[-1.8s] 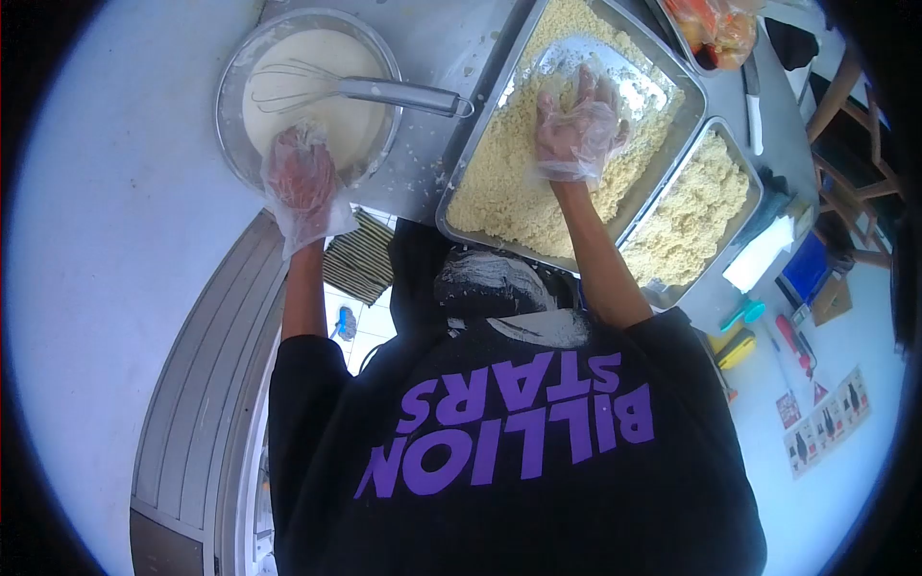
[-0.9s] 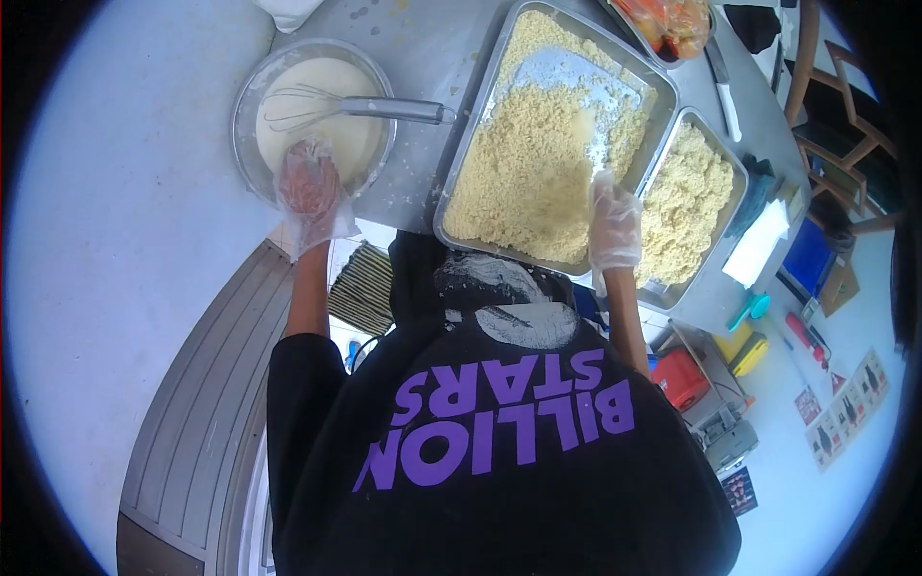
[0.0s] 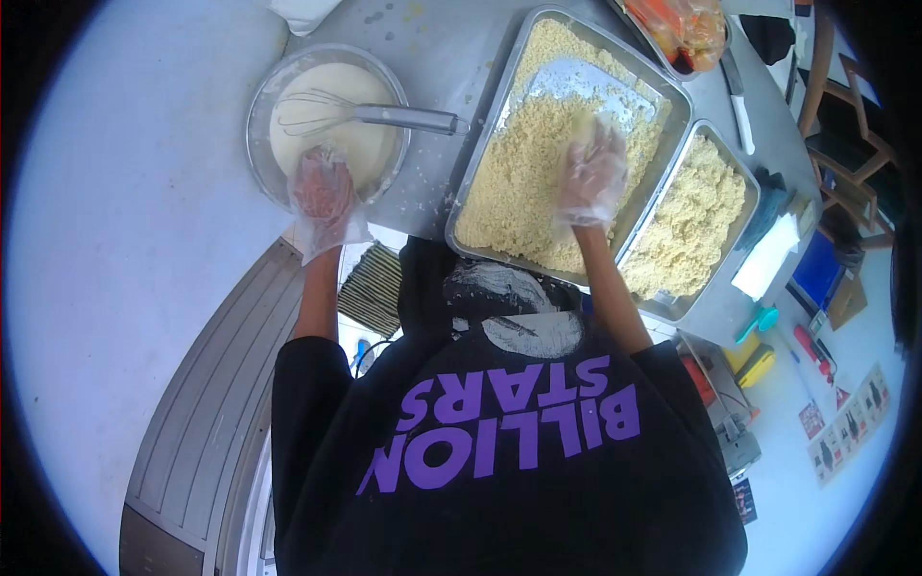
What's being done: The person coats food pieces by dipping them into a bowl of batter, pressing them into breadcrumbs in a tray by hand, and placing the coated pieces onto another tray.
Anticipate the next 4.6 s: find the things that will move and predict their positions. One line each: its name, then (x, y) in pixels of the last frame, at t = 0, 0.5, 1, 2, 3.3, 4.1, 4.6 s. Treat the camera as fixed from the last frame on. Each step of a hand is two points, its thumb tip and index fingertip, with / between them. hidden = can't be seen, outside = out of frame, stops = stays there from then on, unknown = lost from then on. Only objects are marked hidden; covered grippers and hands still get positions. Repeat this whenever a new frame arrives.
breadcrumb-coated food piece: hidden hidden hidden hidden (570, 169) (618, 160) hidden
right hand: (570, 143)/(597, 120) (544, 146)/(553, 143) (540, 101)/(568, 82) (536, 187)/(570, 149) (560, 196)/(580, 155) (617, 189)/(632, 161) (531, 248)/(567, 207)

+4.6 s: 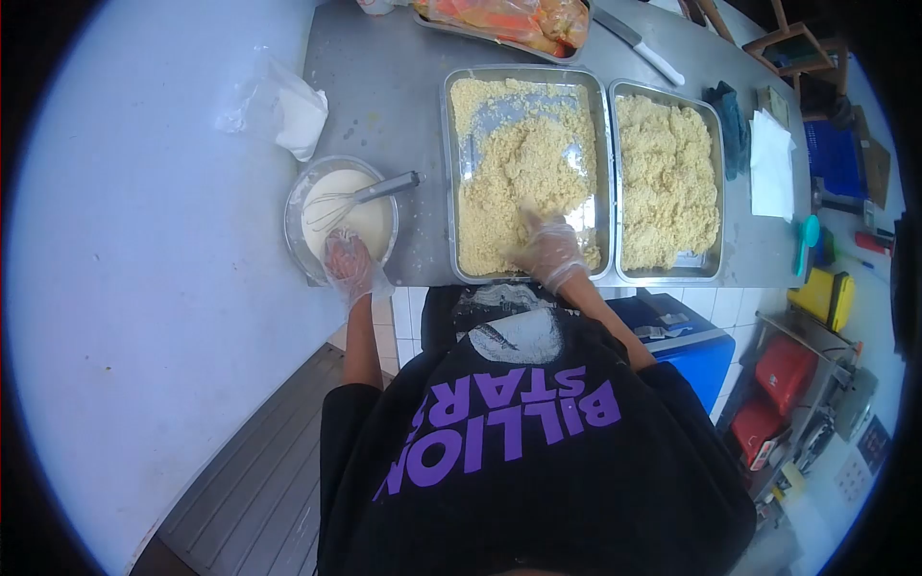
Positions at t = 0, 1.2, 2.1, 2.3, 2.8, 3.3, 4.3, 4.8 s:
breadcrumb-coated food piece: hidden (537, 229) (543, 163) (559, 117) (534, 140) (534, 140) hidden hidden
right hand: (514, 248)/(530, 205) (528, 224)/(528, 215) (542, 179)/(539, 165) (556, 115)/(560, 101) (517, 179)/(519, 168) (519, 196)/(531, 186) (512, 135)/(523, 110) (491, 190)/(499, 150)

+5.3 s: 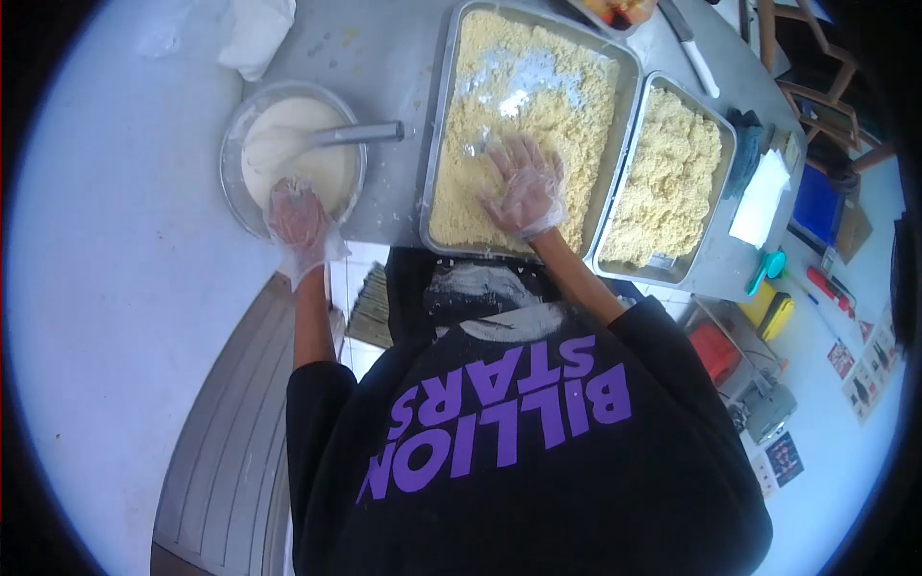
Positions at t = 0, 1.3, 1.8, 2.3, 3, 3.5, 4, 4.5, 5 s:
breadcrumb-coated food piece: hidden (551, 154) (581, 177) (674, 209) (637, 255) stops
left hand: (307, 188)/(290, 178) (308, 190)/(292, 183) (308, 189)/(288, 181) (306, 189)/(287, 176) (307, 189)/(285, 178) (306, 186)/(286, 171) (304, 214)/(298, 186) (298, 230)/(284, 188) (261, 241)/(264, 207)
right hand: (484, 197)/(497, 148) (554, 169)/(564, 144) (587, 198)/(602, 154) (674, 238)/(686, 208) (655, 256)/(667, 261) (673, 234)/(675, 227) (686, 263)/(692, 254) (456, 224)/(458, 196) (304, 193)/(287, 175)

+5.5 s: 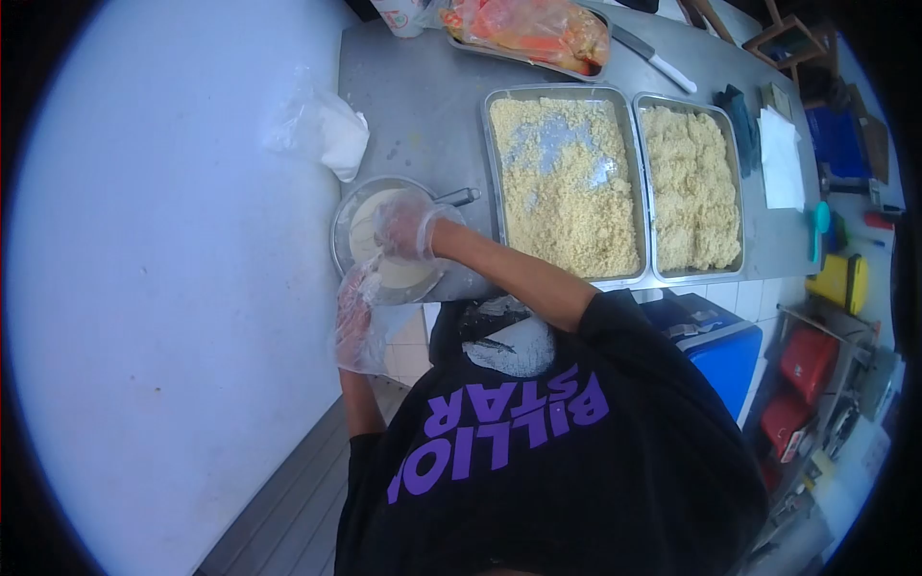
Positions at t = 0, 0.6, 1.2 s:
left hand: (377, 286)/(381, 263) (396, 295)/(380, 264) (384, 305)/(368, 279)
right hand: (396, 245)/(395, 232) (371, 227)/(377, 216) (388, 224)/(379, 211)

